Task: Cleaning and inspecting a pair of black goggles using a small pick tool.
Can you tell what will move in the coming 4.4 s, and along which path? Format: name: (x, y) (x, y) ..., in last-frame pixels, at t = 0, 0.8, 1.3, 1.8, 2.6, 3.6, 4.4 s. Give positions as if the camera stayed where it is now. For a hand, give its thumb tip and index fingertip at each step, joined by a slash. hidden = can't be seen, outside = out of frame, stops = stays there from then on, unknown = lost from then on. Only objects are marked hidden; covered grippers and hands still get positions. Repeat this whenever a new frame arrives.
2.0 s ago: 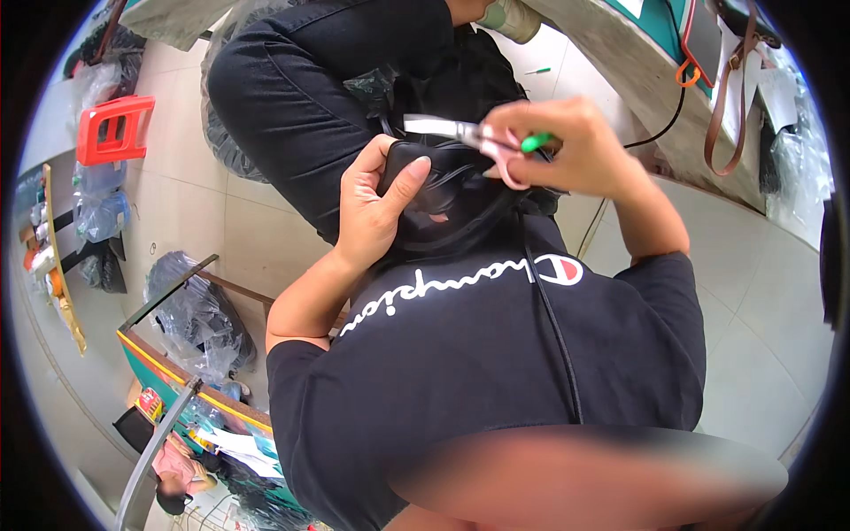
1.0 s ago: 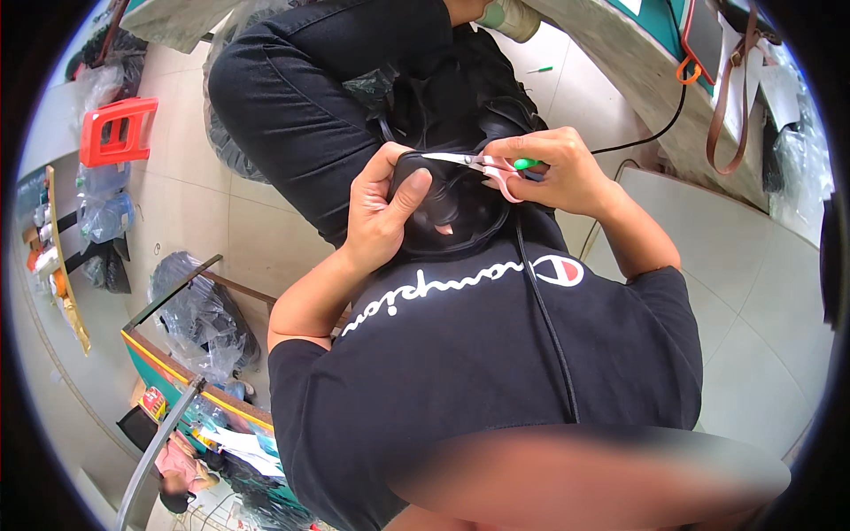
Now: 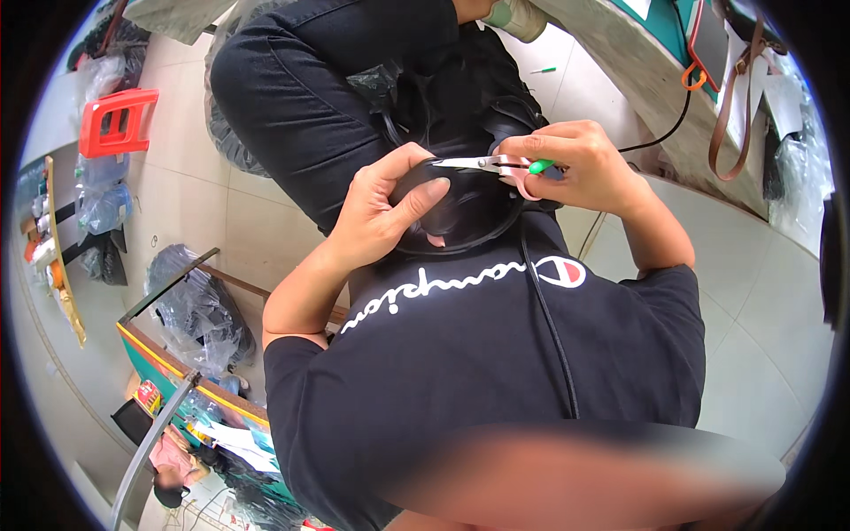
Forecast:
pink-handled scissors: (489, 165) (490, 161) (482, 125) (492, 152) stops
green-handled pick tool: (539, 167) (544, 161) (548, 124) (549, 144) (544, 147) stops
right hand: (521, 173)/(504, 153) (544, 169)/(512, 140) (549, 127)/(515, 99) (550, 150)/(513, 127) (546, 153)/(508, 126) (561, 155)/(510, 127) (560, 154)/(514, 125)

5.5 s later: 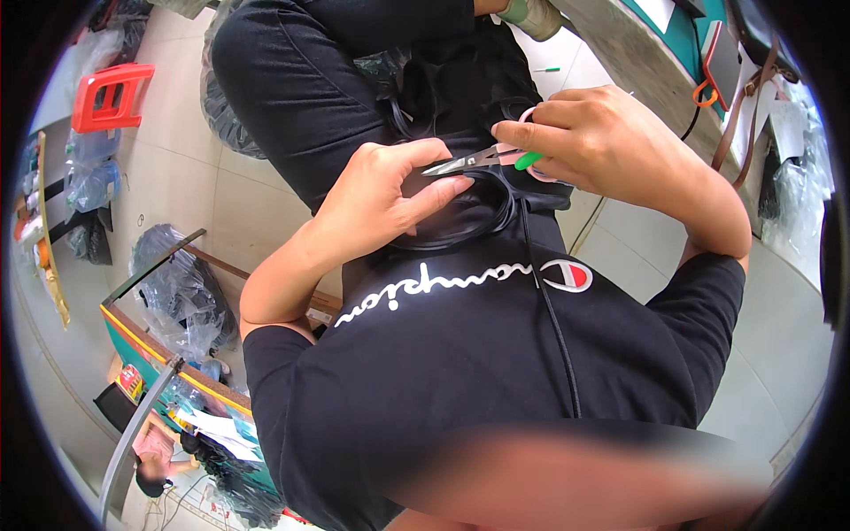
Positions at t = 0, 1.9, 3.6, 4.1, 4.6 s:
pink-handled scissors: (483, 158) outside hidden hidden hidden
green-handled pick tool: (527, 159) (475, 86) (523, 53) (486, 71) (484, 103)
bunch of black goggles: (462, 199) (382, 158) (273, 124) (388, 97) (391, 98)
left hand: (463, 184)/(450, 178) (304, 143)/(301, 139) (197, 149)/(244, 79) (319, 119)/(379, 91) (326, 125)/(382, 98)
right hand: (550, 165)/(508, 130) (449, 112)/(462, 97) (518, 9)/(509, 41) (467, 69)/(457, 76) (434, 122)/(432, 112)

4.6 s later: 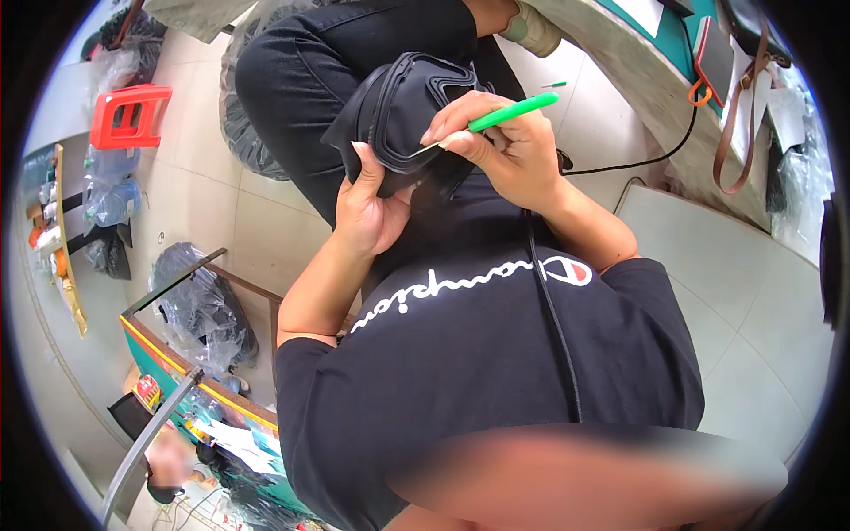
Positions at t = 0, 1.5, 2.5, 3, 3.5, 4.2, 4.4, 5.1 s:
green-handled pick tool: (489, 121) (487, 218) (752, 127) (500, 95) (518, 145) (677, 95) (621, 87) (495, 147)
bunch of black goggles: (405, 119) (430, 118) (365, 135) (437, 143) (440, 147) (393, 134) (405, 137) (410, 142)
left hand: (347, 145)/(397, 120) (374, 155)/(416, 134) (281, 169)/(303, 146) (385, 138)/(411, 164) (393, 145)/(424, 172) (338, 167)/(356, 140) (392, 181)/(388, 148) (423, 194)/(407, 165)
right hand: (445, 141)/(442, 132) (431, 174)/(440, 156) (727, 105)/(718, 99) (464, 120)/(459, 118) (477, 92)/(478, 77) (658, 91)/(660, 93) (601, 96)/(607, 95) (457, 168)/(457, 162)

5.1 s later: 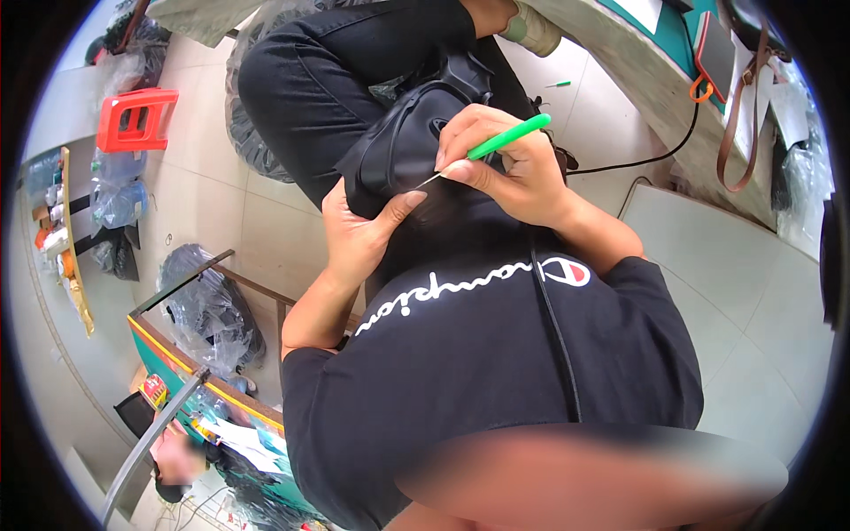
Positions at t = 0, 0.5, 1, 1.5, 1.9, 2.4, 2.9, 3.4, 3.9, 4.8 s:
green-handled pick tool: (489, 146) (475, 198) (506, 147) (570, 95) (596, 109) (504, 107) (595, 125) (488, 252) (556, 134) (489, 173)
bunch of black goggles: (405, 143) (411, 140) (419, 147) (413, 141) (406, 147) (400, 142) (378, 143) (380, 144) (380, 137) (397, 148)
left hand: (420, 195)/(403, 166) (422, 194)/(404, 163) (401, 200)/(410, 158) (321, 185)/(365, 199) (347, 183)/(413, 141) (311, 216)/(376, 200) (348, 231)/(298, 106) (402, 161)/(303, 121) (412, 168)/(408, 153) (404, 162)/(412, 157)
right hand: (450, 169)/(451, 163) (450, 180)/(446, 173) (459, 159)/(458, 154) (536, 84)/(528, 80) (538, 112)/(524, 104) (466, 103)/(477, 96) (581, 95)/(571, 81) (451, 284)/(461, 275) (503, 115)/(509, 81) (446, 199)/(451, 139)

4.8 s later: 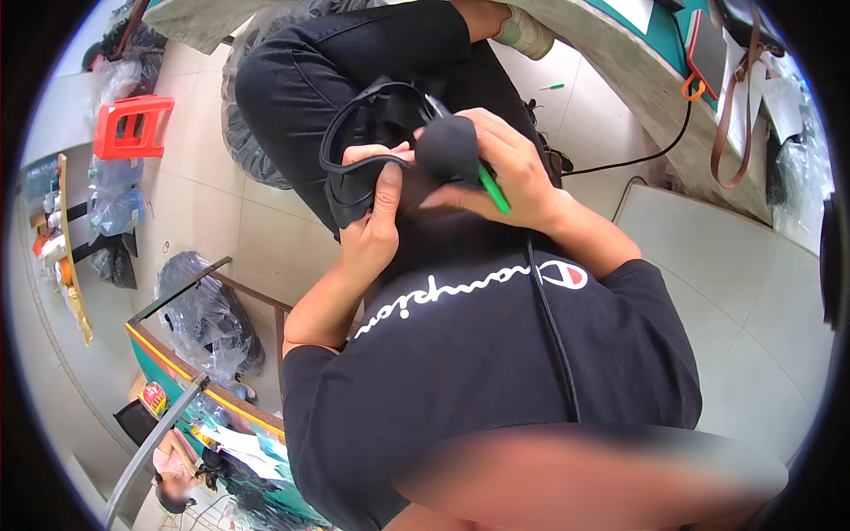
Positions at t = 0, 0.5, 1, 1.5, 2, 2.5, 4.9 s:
green-handled pick tool: (483, 177) (512, 94) (594, 117) (514, 142) (526, 128) (545, 119) (588, 132)
bunch of black goggles: (392, 153) (429, 156) (420, 150) (396, 141) (393, 144) (405, 150) (290, 167)
left hand: (398, 166)/(407, 161) (408, 182)/(418, 182) (407, 173)/(417, 174) (385, 169)/(400, 163) (378, 167)/(391, 158) (371, 160)/(380, 148) (190, 197)/(210, 150)
right hand: (441, 203)/(445, 142) (471, 77)/(486, 65) (567, 110)/(570, 98) (476, 167)/(466, 130) (499, 136)/(473, 114) (520, 91)/(490, 103) (543, 169)/(581, 144)

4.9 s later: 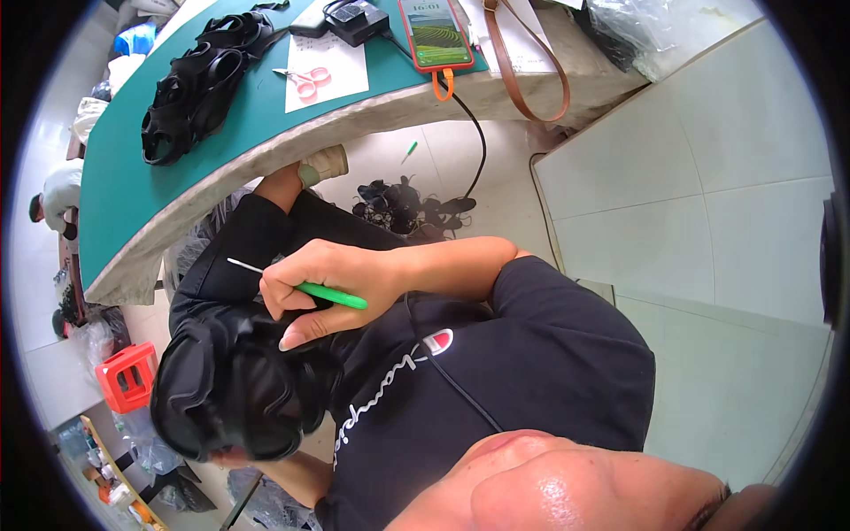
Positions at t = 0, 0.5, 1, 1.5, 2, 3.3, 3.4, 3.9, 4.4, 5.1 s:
green-handled pick tool: (311, 288) (307, 283) (312, 285) (317, 273) (319, 284) (323, 312) (352, 345) (351, 163) (375, 166) (282, 299)
bunch of black goggles: (239, 385) (179, 452) (206, 475) (259, 353) (298, 325) (285, 330) (285, 329) (293, 342) (286, 357) (285, 345)
left hand: (191, 435)/(187, 399) (180, 424)/(176, 375) (174, 428)/(174, 369) (203, 399)/(216, 352) (269, 361)/(279, 332) (290, 354)/(297, 323) (293, 353)/(298, 325) (285, 381)/(281, 351) (274, 411)/(264, 384) (284, 361)/(308, 344)
right hand: (291, 348)/(314, 300) (292, 329)/(307, 291) (298, 328)/(312, 292) (297, 303)/(316, 283) (299, 314)/(299, 308) (311, 339)/(309, 327) (317, 353)/(310, 342) (323, 162)/(318, 160) (367, 178)/(376, 174) (276, 333)/(279, 330)

